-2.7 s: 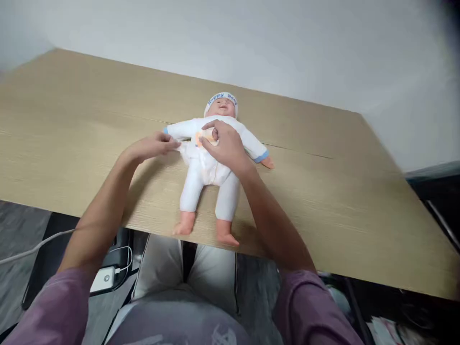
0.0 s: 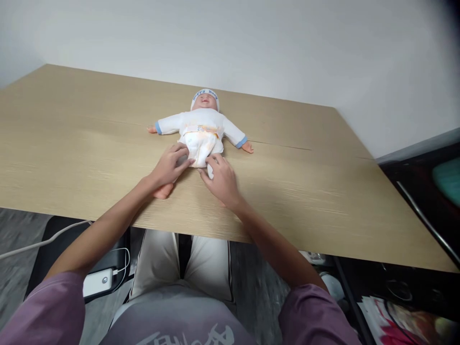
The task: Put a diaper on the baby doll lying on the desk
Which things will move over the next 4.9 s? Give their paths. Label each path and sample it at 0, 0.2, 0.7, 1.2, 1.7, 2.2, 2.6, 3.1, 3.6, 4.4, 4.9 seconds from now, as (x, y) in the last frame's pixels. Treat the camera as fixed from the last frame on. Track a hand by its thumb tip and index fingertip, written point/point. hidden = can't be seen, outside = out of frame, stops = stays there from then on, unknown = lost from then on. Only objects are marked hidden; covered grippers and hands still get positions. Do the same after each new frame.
baby doll in white outfit: (201, 133) (201, 133) (201, 133) (201, 133) (201, 133) (201, 133) (201, 133) (200, 131) (216, 222) (182, 306) (185, 307)
white diaper with orange print: (201, 147) (200, 147) (199, 149) (199, 150) (201, 150) (199, 151) (200, 150) (200, 150) (239, 231) (208, 303) (213, 306)
left hand: (194, 160)/(189, 162) (194, 160)/(187, 164) (192, 162)/(180, 152) unknown
right hand: (202, 169)/(201, 166) (201, 172)/(203, 166) (204, 161)/(214, 160) (201, 163)/(206, 165) (207, 161)/(212, 164) (209, 168)/(211, 163) (232, 146)/(237, 140) (226, 134)/(232, 133) (243, 174)/(241, 165) (212, 271)/(209, 266) (217, 279)/(214, 276)

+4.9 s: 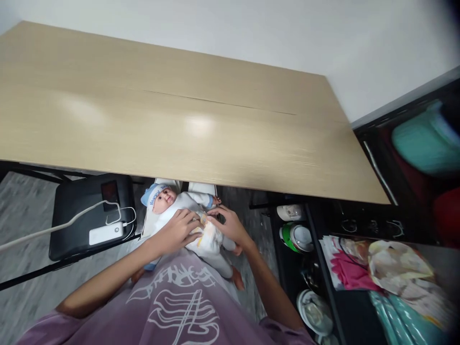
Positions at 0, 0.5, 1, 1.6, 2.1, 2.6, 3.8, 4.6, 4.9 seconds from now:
baby doll in white outfit: (187, 218) (187, 218) (187, 218) (185, 220) (182, 222) (176, 231) stops
white diaper with orange print: (206, 236) (205, 236) (206, 246) (213, 246) (229, 267) (214, 204) (211, 206) stops
left hand: (202, 236)/(203, 229) (196, 240)/(196, 241) (197, 277)/(197, 272) (216, 234)/(214, 227) (220, 230)/(218, 219) (209, 237)/(210, 224) (209, 245)/(209, 233) stops
right hand: (209, 216)/(207, 215) (211, 206)/(210, 210) (205, 226)/(203, 226) (217, 239)/(220, 239) (219, 244)/(214, 239) (215, 218)/(215, 213) (220, 195)/(221, 184) (230, 183)/(226, 189) unknown

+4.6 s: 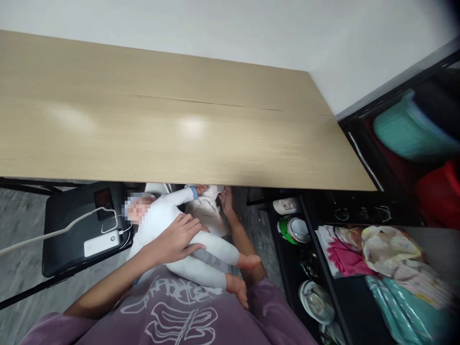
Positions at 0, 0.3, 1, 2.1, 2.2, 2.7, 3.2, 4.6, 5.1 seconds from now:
baby doll in white outfit: (171, 236) (171, 236) (171, 236) (174, 249) (184, 239) (195, 197) (188, 150) (189, 91) (187, 90)

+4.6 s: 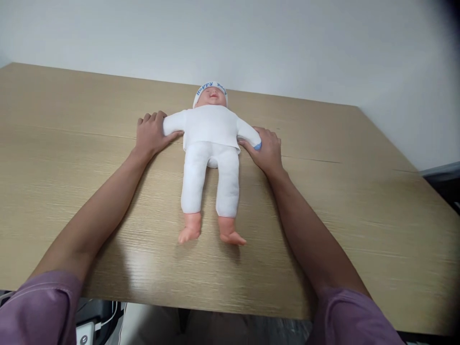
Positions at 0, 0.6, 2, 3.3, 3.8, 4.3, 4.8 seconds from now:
white diaper with orange print: outside outside outside (201, 319) (200, 297) (200, 294) (205, 228)
left hand: (184, 132)/(166, 121) (159, 146)/(143, 130) outside outside/(178, 339) (185, 212)/(232, 215) (233, 221)/(245, 213) (277, 179)/(278, 138)
right hand: (241, 140)/(250, 131) (247, 159)/(268, 139) outside (182, 287)/(190, 246) (182, 288)/(190, 246) (187, 275)/(192, 236) (187, 189)/(195, 167)

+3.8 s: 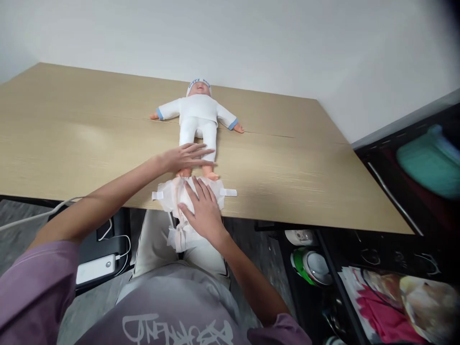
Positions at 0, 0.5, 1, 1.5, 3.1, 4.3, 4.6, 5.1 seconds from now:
baby doll in white outfit: (198, 118) (199, 117) (196, 112) (195, 109) (192, 124) stops
white diaper with orange print: (191, 209) (192, 209) (196, 182) hidden (195, 153) (196, 139) (195, 143) (195, 145)
left hand: (182, 165)/(212, 164) (210, 159)/(218, 157) (222, 119)/(226, 103) (219, 115)/(223, 103) (179, 169)/(182, 159) (184, 113)/(177, 119) (204, 119)/(203, 119) (216, 144)/(214, 128)
right hand: (180, 204)/(185, 183) (183, 198)/(187, 178) (183, 153)/(189, 140) unknown

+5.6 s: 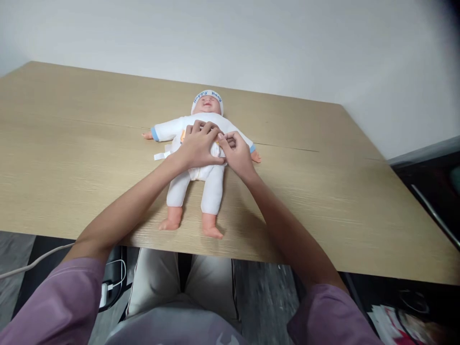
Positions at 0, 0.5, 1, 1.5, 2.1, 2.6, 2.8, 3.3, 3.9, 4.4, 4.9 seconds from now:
left hand: (223, 160)/(224, 139) (204, 136)/(202, 126) (182, 139)/(179, 144) (170, 156)/(158, 158) (195, 128)/(188, 138) (191, 133)/(184, 139) (190, 132)/(183, 138) (196, 186)/(192, 187) (196, 176)/(185, 177) (196, 176)/(188, 175) (194, 175)/(179, 160)
right hand: (220, 135)/(223, 143) (222, 160)/(215, 140) (210, 140)/(205, 128) (185, 139)/(186, 132) (181, 141)/(187, 110) (192, 135)/(189, 118) (197, 135)/(189, 117) (206, 187)/(199, 188) (201, 179)/(204, 181) (202, 181)/(205, 178) (208, 174)/(218, 173)

